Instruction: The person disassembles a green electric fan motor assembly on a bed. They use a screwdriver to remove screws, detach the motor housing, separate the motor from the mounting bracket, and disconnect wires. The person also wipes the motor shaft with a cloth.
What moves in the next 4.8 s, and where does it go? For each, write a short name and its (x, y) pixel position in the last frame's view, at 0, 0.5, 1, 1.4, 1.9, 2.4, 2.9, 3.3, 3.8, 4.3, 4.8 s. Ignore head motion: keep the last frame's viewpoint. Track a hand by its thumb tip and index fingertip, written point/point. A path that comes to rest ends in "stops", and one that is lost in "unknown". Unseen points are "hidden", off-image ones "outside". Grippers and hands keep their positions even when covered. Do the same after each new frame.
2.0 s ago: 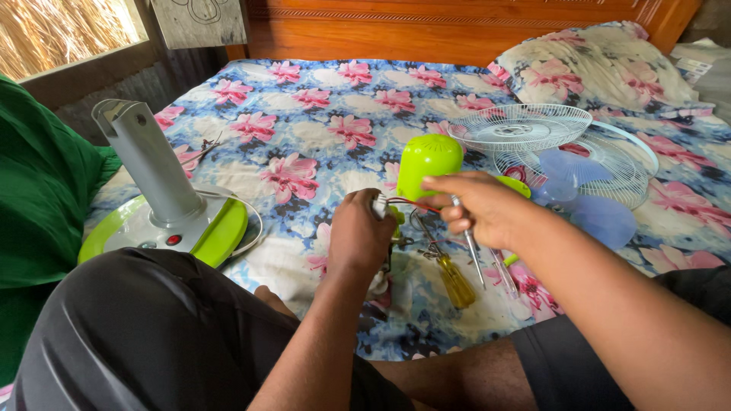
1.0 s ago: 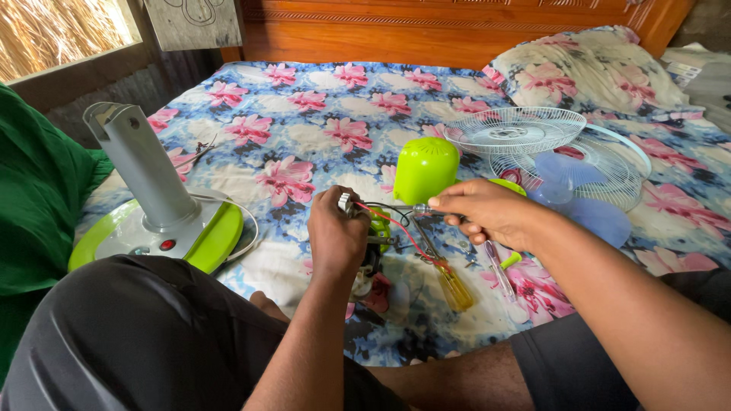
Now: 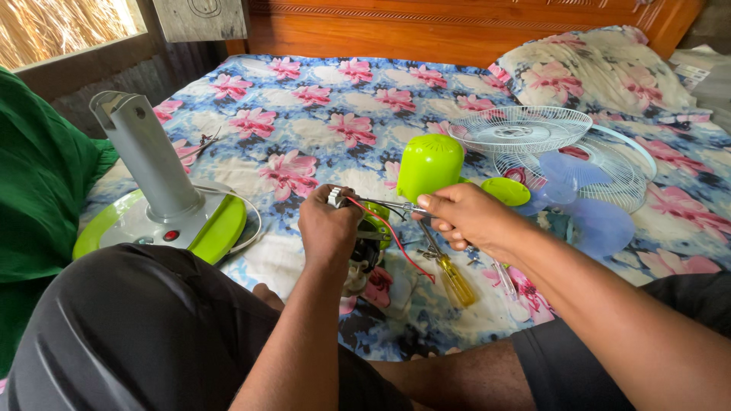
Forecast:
clear-handled tester screwdriver: (405, 207) (410, 205) (407, 213) (406, 214) (409, 213) (413, 214) (415, 218) (418, 214) (501, 218) (488, 267) (497, 281)
left hand: (355, 206)/(348, 197) (352, 206)/(345, 197) (358, 209)/(353, 197) (361, 208)/(357, 200) (362, 210)/(357, 200) (366, 205)/(361, 200) stops
right hand: (423, 202)/(419, 222) (413, 217)/(420, 207) (416, 225)/(423, 227) (416, 221)/(425, 232) (419, 220)/(427, 220) (419, 228)/(431, 225) (414, 236)/(426, 218) (417, 237)/(434, 218) (470, 205)/(447, 182) (462, 259)/(432, 244) (439, 255)/(436, 260)

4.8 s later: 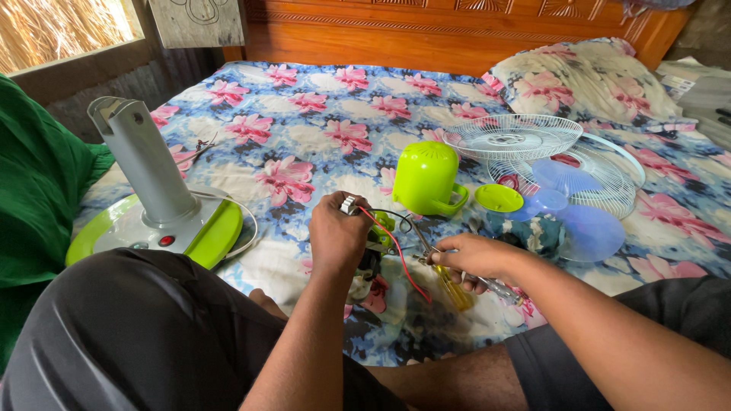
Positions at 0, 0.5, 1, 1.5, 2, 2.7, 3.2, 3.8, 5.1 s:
black fan motor with green plate and wires: (370, 256) (370, 255) (371, 255) (369, 255) (369, 257) (374, 262) (350, 231) (347, 233) (354, 229)
white plastic mounting bracket: (348, 205) (349, 205) (349, 205) (345, 203) (345, 204) (368, 205) (398, 215) (408, 207) (445, 155)
clear-handled tester screwdriver: (491, 284) (489, 283) (491, 284) hidden hidden (430, 284) (444, 285) (455, 267) (482, 239)
left hand: (365, 208)/(359, 206) (364, 207)/(361, 208) (365, 212)/(364, 210) (363, 210)/(358, 205) (361, 212)/(356, 204) (389, 212)/(364, 183) (420, 242)/(380, 177) (425, 243)/(377, 178) (400, 229)/(391, 188)
right hand: (434, 259)/(431, 264) (437, 240)/(434, 257) (433, 231)/(442, 255) (454, 312)/(444, 308) (437, 269)/(440, 274) (387, 203)/(391, 224) (407, 199)/(415, 221) (425, 185)/(424, 203) (482, 137)/(438, 166)

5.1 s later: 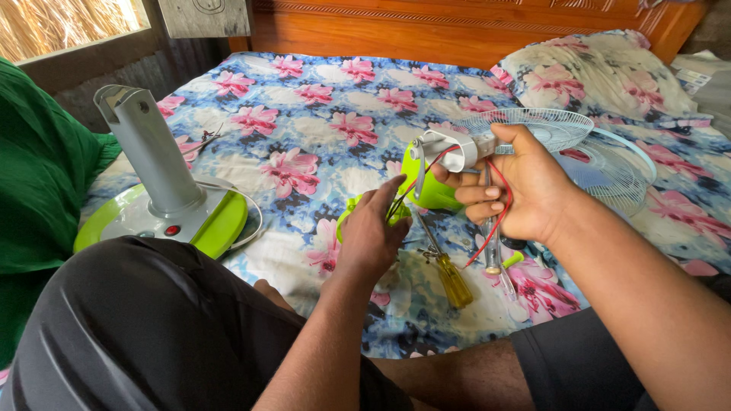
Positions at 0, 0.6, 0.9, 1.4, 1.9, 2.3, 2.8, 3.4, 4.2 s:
black fan motor with green plate and wires: (360, 223) (385, 237) (388, 239) (381, 238) (378, 242) (374, 243) (375, 242) (363, 246) (378, 238)
white plastic mounting bracket: (455, 147) (466, 160) (505, 142) (605, 98) (608, 98) (549, 136) (480, 197) (464, 234) hidden
clear-handled tester screwdriver: (491, 234) (492, 237) (518, 222) (583, 190) (581, 191) (557, 212) (510, 250) (502, 262) hidden
left hand: (406, 223)/(398, 181) (396, 204)/(391, 199) (387, 197)/(383, 196) (358, 190)/(362, 195) (343, 187)/(351, 194) (337, 190)/(343, 195) (333, 193)/(341, 193) (318, 223)/(326, 221) (337, 213)/(341, 219)
right hand: (493, 129)/(447, 159) (498, 147)/(470, 172) (550, 133)/(521, 164) (641, 93)/(604, 103) (632, 89)/(598, 97) (588, 124)/(546, 142) (503, 174)/(483, 200) (467, 214)/(480, 179) (413, 210)/(417, 207)

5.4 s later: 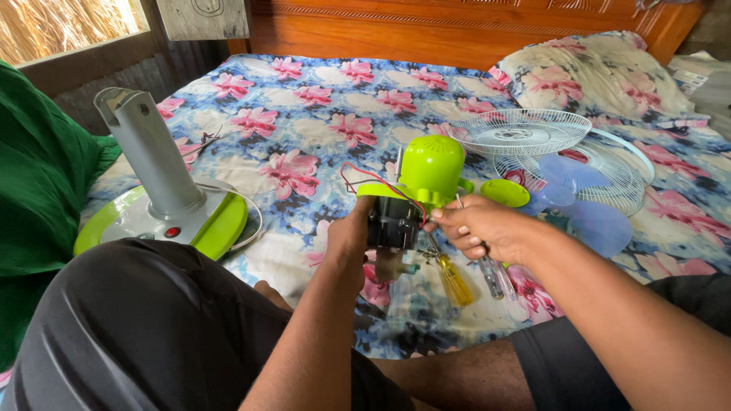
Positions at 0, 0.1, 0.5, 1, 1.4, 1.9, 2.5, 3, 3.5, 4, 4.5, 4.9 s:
black fan motor with green plate and wires: (393, 223) (396, 217) (393, 222) (389, 229) (387, 228) (389, 228) (390, 223) (384, 215) (386, 212) (385, 211) (369, 206) (364, 204)
clear-handled tester screwdriver: (488, 268) (486, 266) (483, 264) (484, 276) (484, 286) (459, 265) hidden hidden hidden hidden (478, 225) (473, 232)
small metal washer: hidden hidden hidden hidden hidden hidden hidden (444, 182) (436, 169) (437, 164) (454, 151) (435, 219)
left hand: (371, 199)/(379, 218) (374, 194)/(381, 212) (372, 191)/(386, 215) (372, 198)/(364, 225) (371, 196)/(363, 219) (372, 194)/(358, 217) (366, 196)/(391, 212) (357, 191)/(390, 206) (359, 194)/(399, 206) (360, 195)/(399, 202) (337, 194)/(379, 196) (329, 193)/(369, 189)
right hand: (436, 215)/(431, 230) (437, 211)/(432, 227) (427, 220)/(426, 232) (421, 236)/(425, 240) (417, 235)/(422, 244) (417, 234)/(413, 235) (418, 225)/(420, 213) (432, 202)/(428, 187) (428, 188)/(427, 178) (431, 174)/(430, 160) (462, 155)/(454, 159) (418, 263)/(422, 257)

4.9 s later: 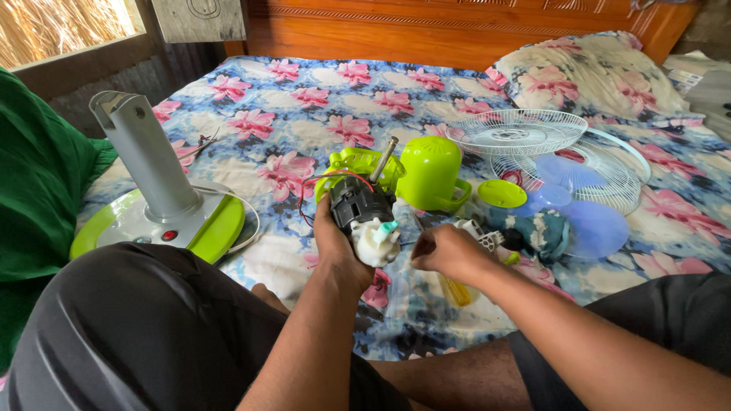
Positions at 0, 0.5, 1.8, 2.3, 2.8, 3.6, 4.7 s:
black fan motor with green plate and wires: (361, 205) (375, 206) (382, 209) (386, 211) (378, 204) (383, 214) (367, 209)
clear-handled tester screwdriver: (470, 233) (464, 241) (489, 161) (469, 170) (473, 224) (492, 305) (489, 309)
small metal washer: (431, 215) (408, 285) stops
small metal washer: hidden hidden hidden (427, 155) (443, 140) (425, 285) (423, 283)
left hand: (326, 195)/(366, 190) (343, 187)/(390, 198) (349, 193)/(401, 198) (354, 189)/(398, 199) (350, 189)/(391, 183) (351, 199)/(396, 204) (329, 199)/(362, 197)
right hand: (416, 265)/(419, 258) (420, 190)/(417, 184) (445, 152)/(439, 157) (420, 171)/(421, 158) (456, 140)/(451, 154) (420, 278)/(425, 293) (425, 275)/(425, 289)

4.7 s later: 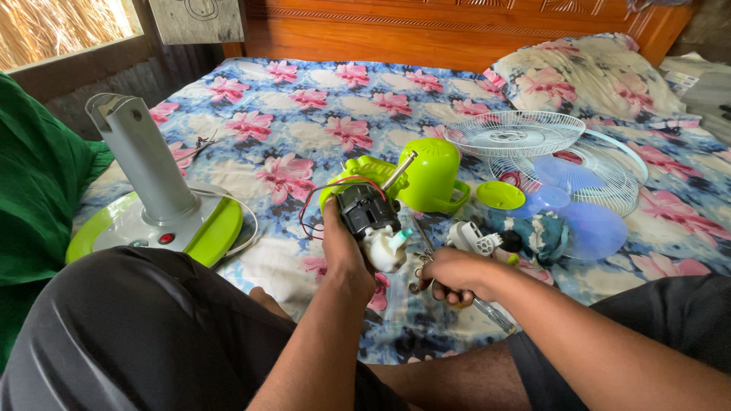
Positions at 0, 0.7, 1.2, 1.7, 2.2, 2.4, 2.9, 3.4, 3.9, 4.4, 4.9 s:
black fan motor with green plate and wires: (367, 210) (385, 210) (368, 206) (352, 205) (351, 205) (352, 206) (355, 206) (355, 204) (365, 204) (374, 202) (390, 210)
clear-handled tester screwdriver: (489, 311) (455, 239) (458, 239) (478, 240) (456, 229) (426, 205) (433, 253) (433, 253) (433, 253) hidden hidden
teal and white cloth: (537, 235) (537, 235) (537, 235) (537, 235) (537, 235) (537, 235) (542, 241) (557, 203) (543, 156) (424, 202) (441, 211)
left hand: (328, 201)/(362, 198) (348, 192)/(384, 194) (330, 194)/(373, 191) (312, 201)/(353, 186) (312, 201)/(356, 188) (314, 202)/(359, 189) (315, 200)/(358, 188) (317, 201)/(358, 188) (324, 194)/(369, 186) (339, 189)/(372, 194) (360, 188)/(388, 201)
right hand: (425, 276)/(425, 291) (411, 194)/(412, 201) (418, 190)/(423, 199) (476, 200)/(475, 196) (465, 187)/(458, 203) (469, 182)/(458, 188) (530, 234)/(547, 229) (609, 185)/(593, 183) (568, 126)/(551, 119) (431, 189)/(426, 181) (432, 185)/(432, 177)

